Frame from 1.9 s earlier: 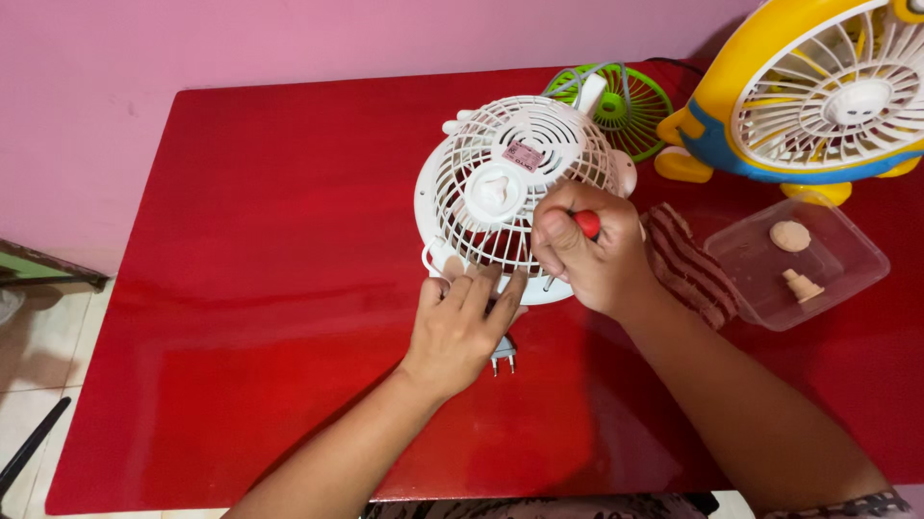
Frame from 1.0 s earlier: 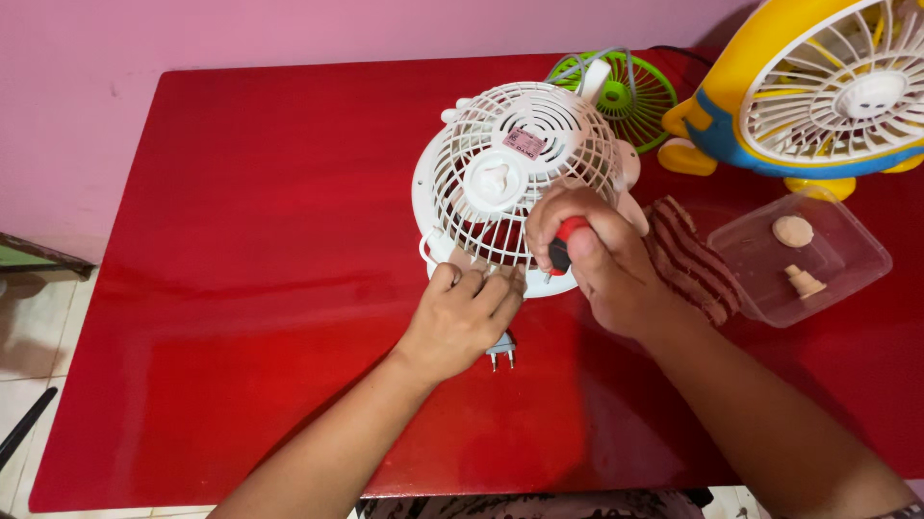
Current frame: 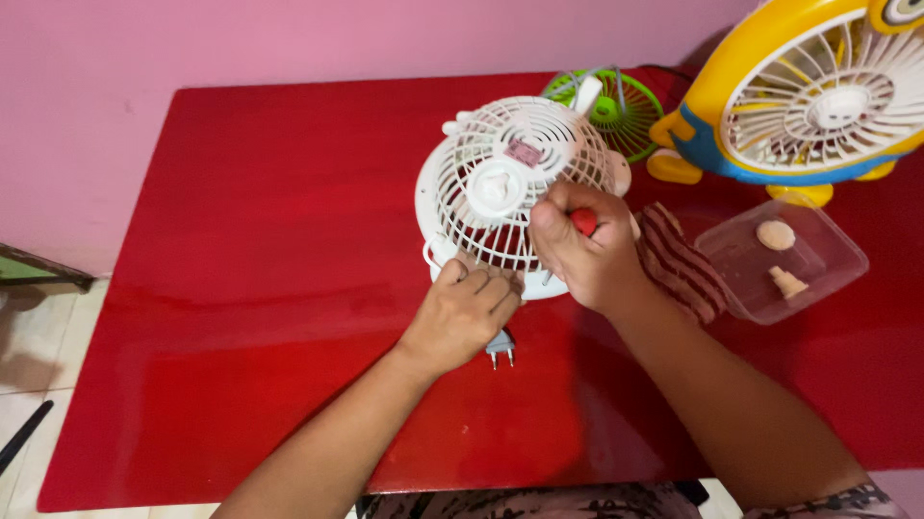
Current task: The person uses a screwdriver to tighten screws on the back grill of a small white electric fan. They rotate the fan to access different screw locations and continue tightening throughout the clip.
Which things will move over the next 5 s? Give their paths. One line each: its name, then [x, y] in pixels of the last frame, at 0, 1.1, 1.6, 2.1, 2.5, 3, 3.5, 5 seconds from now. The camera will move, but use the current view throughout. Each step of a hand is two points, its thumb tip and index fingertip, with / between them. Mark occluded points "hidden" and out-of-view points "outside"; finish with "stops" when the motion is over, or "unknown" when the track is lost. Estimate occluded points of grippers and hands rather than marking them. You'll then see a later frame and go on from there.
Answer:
red and black screwdriver: [575, 236] [564, 250] [554, 263] [551, 248] [560, 247] [566, 243] [558, 251] [561, 251]
right hand: [540, 211]/[555, 239] [533, 237]/[527, 250] [558, 192]/[534, 194] [567, 203]/[519, 212] [562, 252]/[546, 238] [528, 251]/[564, 217] [566, 268]/[559, 245] [551, 271]/[531, 214]

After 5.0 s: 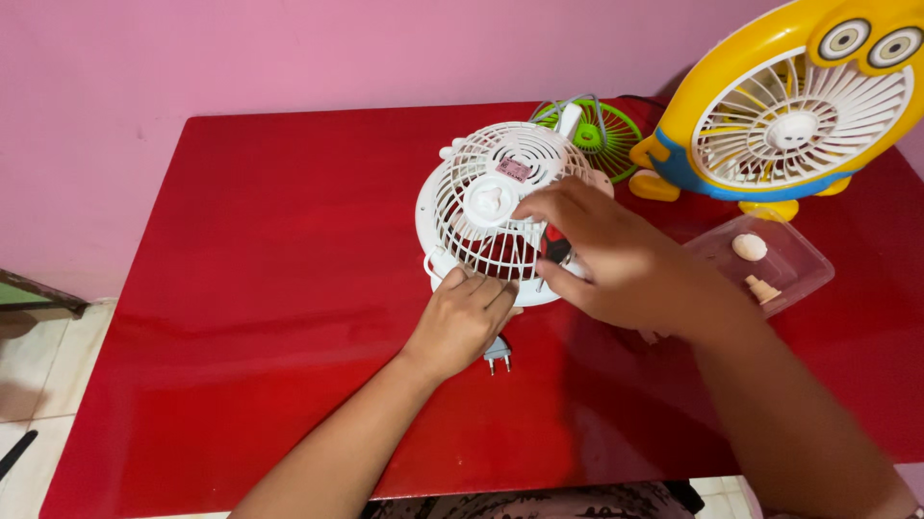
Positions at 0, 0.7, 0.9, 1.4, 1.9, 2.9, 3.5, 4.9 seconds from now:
left hand: [517, 311]/[513, 290] [516, 310]/[514, 285] [515, 308]/[510, 287] [517, 308]/[515, 283] [517, 308]/[516, 284] [514, 309]/[513, 285] [481, 314]/[478, 289] [483, 302]/[463, 285]
right hand: [544, 270]/[525, 217] [528, 258]/[522, 213] [556, 259]/[514, 215] [567, 257]/[540, 230] [547, 245]/[582, 231] [535, 248]/[565, 236] [571, 271]/[522, 238] [528, 246]/[572, 221]

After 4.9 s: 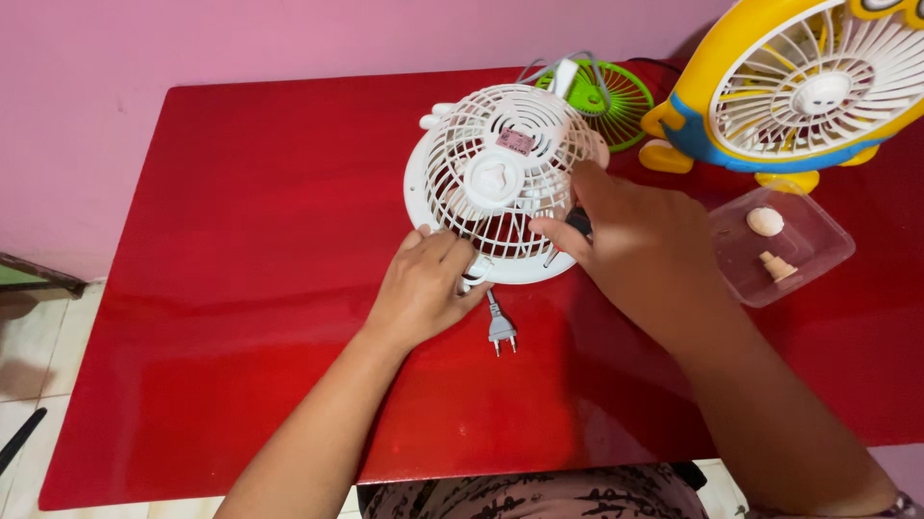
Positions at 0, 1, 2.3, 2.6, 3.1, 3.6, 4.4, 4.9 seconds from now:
small white electric fan: [504, 182] [496, 182] [494, 180] [490, 183] [496, 196] [491, 197] [518, 180] [518, 180]
red and black screwdriver: [575, 226] [594, 197] [624, 183] [754, 184] [794, 173] [808, 176] [790, 189] [824, 180]
red and pink striped cloth: [640, 273] [640, 273] [640, 273] [640, 273] [640, 273] [640, 273] [509, 323] [379, 206]
left hand: [484, 285]/[463, 267] [515, 292]/[503, 268] [467, 255]/[465, 242] [476, 273]/[471, 252] [516, 325]/[520, 302] [529, 345]/[538, 305] [474, 275]/[449, 247] [384, 241]/[382, 211]
right hand: [532, 226]/[579, 199] [557, 186]/[589, 164] [591, 181]/[649, 159] [737, 168]/[779, 147] [765, 170]/[816, 142] [776, 171]/[821, 149] [768, 178]/[808, 155] [820, 163]/[859, 156]

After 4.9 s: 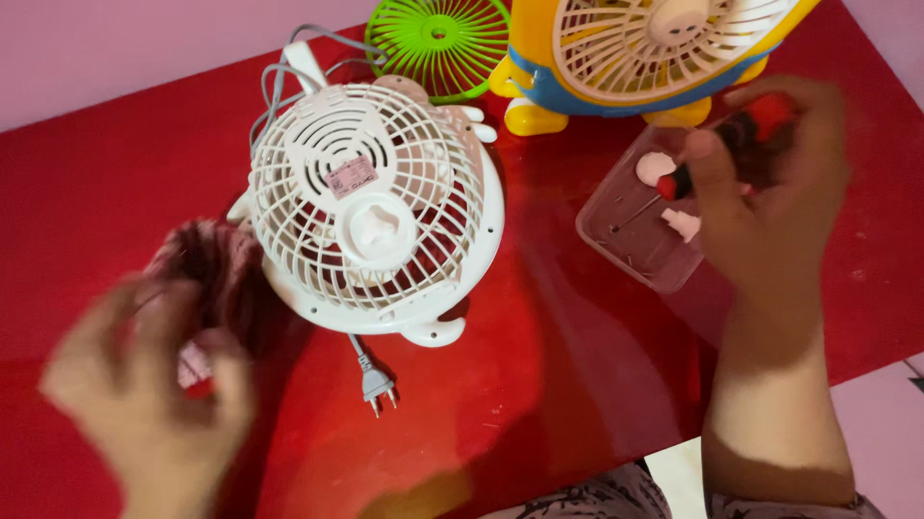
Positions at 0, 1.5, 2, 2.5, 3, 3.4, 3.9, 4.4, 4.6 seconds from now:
red and black screwdriver: [707, 156] [520, 289] [522, 287] [536, 288] [532, 289] [532, 287] [535, 280] [536, 266] [539, 263]
small dark screw: [614, 229] [411, 343] [415, 340] [412, 343] [410, 348] [411, 345] [420, 335] [420, 330] [419, 327]
left hand: [218, 338]/[196, 309] [410, 345]/[408, 289] [413, 346]/[402, 296] [431, 372]/[405, 322] [418, 355]/[396, 330] [414, 353]/[392, 328] [406, 341]/[384, 316] [408, 337]/[390, 310] [414, 337]/[402, 322]
right hand: [698, 139]/[742, 117] [516, 300]/[559, 240] [517, 301]/[559, 239] [554, 298]/[586, 234] [553, 296]/[582, 235] [552, 293]/[583, 235] [551, 288]/[584, 229] [548, 268]/[577, 219] [552, 260]/[581, 214]

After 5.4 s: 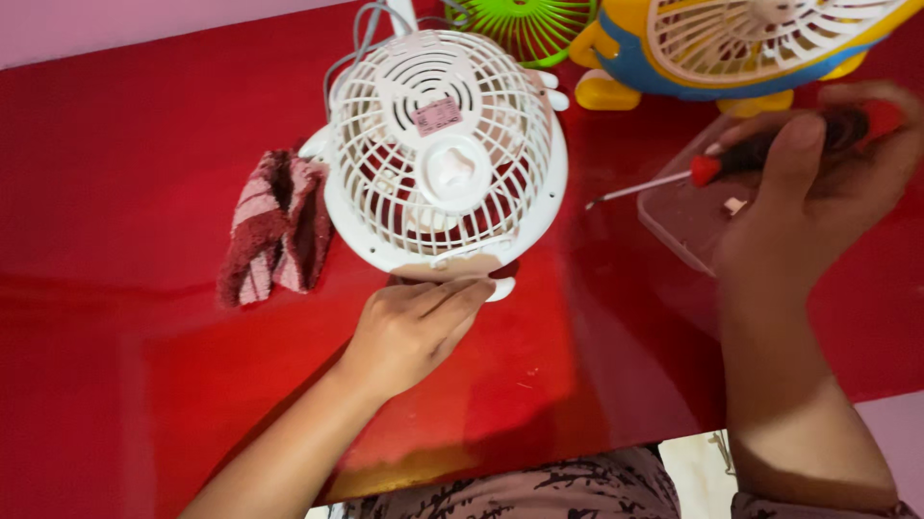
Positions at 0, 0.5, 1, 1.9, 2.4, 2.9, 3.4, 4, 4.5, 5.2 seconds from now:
red and black screwdriver: [751, 153] [803, 133] [760, 114] [631, 233] [559, 279] [513, 250] [504, 268] [481, 269] [472, 253] [461, 294]
small dark screw: [591, 206] [673, 195] hidden hidden hidden hidden hidden hidden hidden hidden
left hand: [471, 310]/[484, 286] [464, 317]/[482, 290] [465, 316]/[481, 290] [467, 317]/[471, 297] [462, 313]/[472, 288] [455, 316]/[472, 293] [459, 321]/[472, 291] [497, 322]/[475, 275] [489, 282]/[466, 266] [493, 294]/[493, 253]
right hand: [797, 144]/[819, 121] [812, 107]/[847, 98] [740, 107]/[796, 78] [665, 254]/[692, 184] [539, 301]/[547, 247] [522, 280]/[505, 200] [490, 305]/[482, 231] [458, 302]/[510, 269] [446, 294]/[457, 230] [476, 323]/[441, 281]

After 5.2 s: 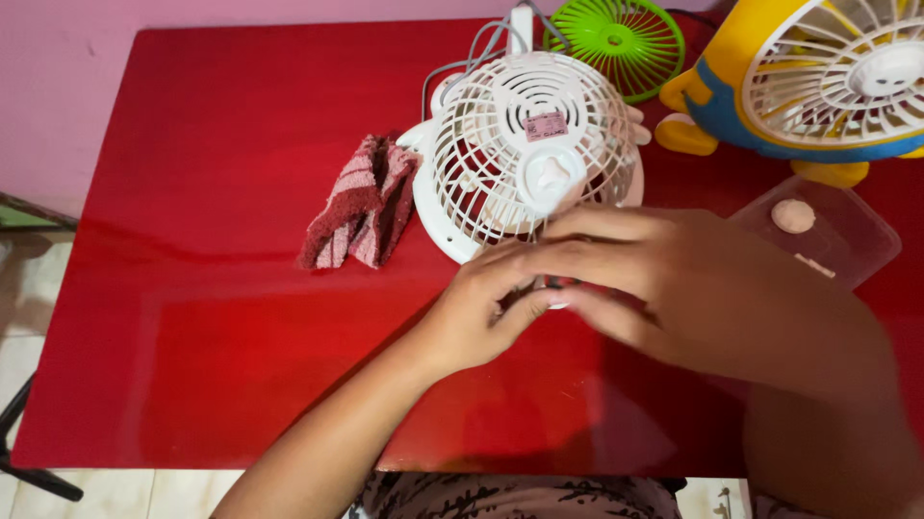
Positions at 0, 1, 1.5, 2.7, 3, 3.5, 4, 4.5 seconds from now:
red and black screwdriver: [554, 284] [584, 252] [569, 271] [573, 257] [572, 279] [581, 267] [583, 252] hidden
left hand: [559, 297]/[569, 258] [527, 303]/[530, 291] [531, 302]/[534, 290] [531, 298]/[532, 288] [540, 310]/[539, 289] [543, 306]/[541, 284] [562, 290]/[564, 279] [548, 296]/[571, 302]
right hand: [565, 313]/[536, 269] [567, 274]/[585, 239] [587, 277]/[590, 245] [541, 277]/[575, 242] [579, 303]/[546, 266] [549, 274]/[587, 234] [536, 279]/[593, 240] [512, 251]/[473, 271]

